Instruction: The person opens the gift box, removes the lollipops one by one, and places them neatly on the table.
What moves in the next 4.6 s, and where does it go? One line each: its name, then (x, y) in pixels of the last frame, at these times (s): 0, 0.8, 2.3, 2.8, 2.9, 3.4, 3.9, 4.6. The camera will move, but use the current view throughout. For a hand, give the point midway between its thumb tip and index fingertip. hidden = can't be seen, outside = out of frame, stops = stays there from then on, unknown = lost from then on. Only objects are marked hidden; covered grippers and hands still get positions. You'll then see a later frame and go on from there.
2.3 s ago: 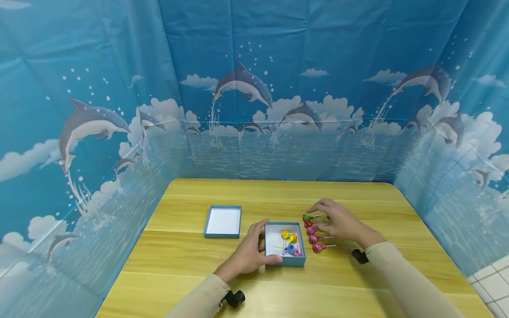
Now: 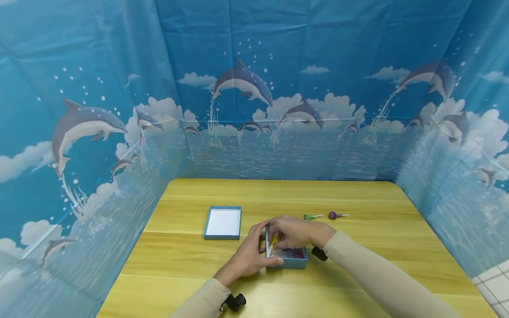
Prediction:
yellow lollipop: (274, 240) (278, 229) (302, 211) (312, 210) (315, 209) (327, 212) (334, 215) (338, 221)
right hand: (279, 246) (282, 232) (306, 213) (317, 212) (319, 212) (332, 212) (340, 216) (342, 222)

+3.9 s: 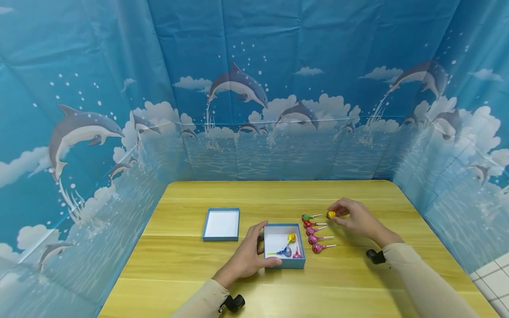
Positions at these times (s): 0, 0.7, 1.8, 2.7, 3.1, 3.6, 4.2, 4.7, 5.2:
right hand: (337, 215) (340, 221) (340, 223) (333, 222) (317, 228) (296, 245) (292, 255) (288, 249) (294, 254)

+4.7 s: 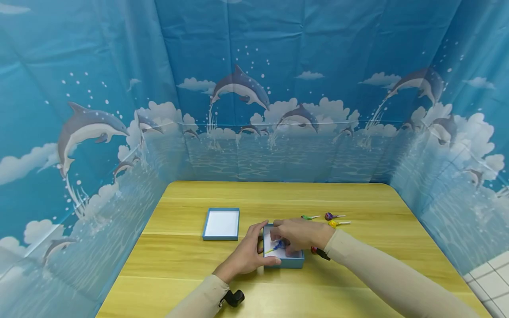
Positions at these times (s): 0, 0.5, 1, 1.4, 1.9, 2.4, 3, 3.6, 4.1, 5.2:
pink lollipop: hidden hidden hidden hidden (282, 233) (289, 227) (307, 223) (328, 221) (336, 224) (335, 229)
right hand: (287, 249) (293, 253) (288, 249) (283, 240) (284, 233) (294, 226) (312, 223) (332, 221) (340, 224) (339, 230)

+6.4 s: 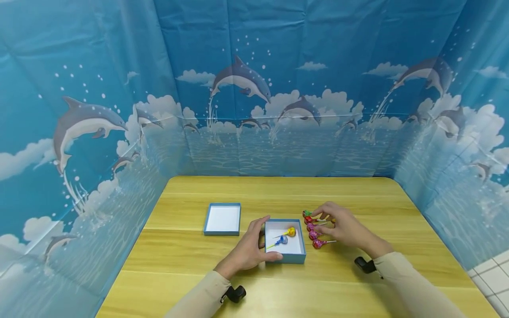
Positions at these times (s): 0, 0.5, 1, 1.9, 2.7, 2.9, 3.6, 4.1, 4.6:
right hand: (321, 223) (295, 232) (284, 244) (287, 242) (287, 235) (286, 236) (286, 239) (287, 235) (289, 233)

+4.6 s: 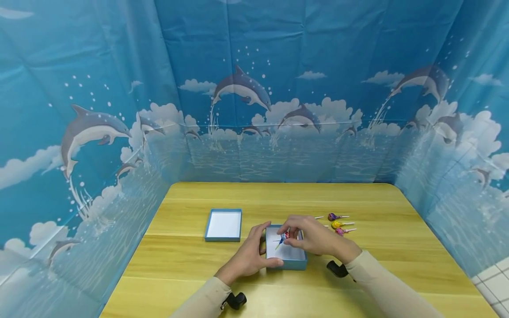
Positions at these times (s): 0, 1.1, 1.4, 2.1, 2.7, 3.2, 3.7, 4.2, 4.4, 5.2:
blue lollipop: (285, 237) (293, 222) (297, 218) (312, 212) (329, 214) (340, 223) (344, 234) (343, 239) stops
right hand: (289, 238) (299, 223) (304, 219) (318, 213) (333, 215) (345, 224) (351, 235) (349, 239) stops

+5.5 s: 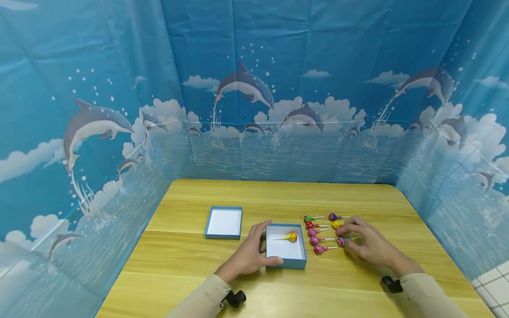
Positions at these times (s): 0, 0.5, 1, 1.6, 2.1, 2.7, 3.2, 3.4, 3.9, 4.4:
yellow lollipop: (292, 237) (292, 237) (292, 237) (292, 237) (290, 240) (282, 244) (281, 244) (282, 243) stops
right hand: (347, 239) (333, 236) (312, 235) (292, 240) (290, 242) (285, 247) (286, 246) (287, 245) (287, 242) (288, 241)

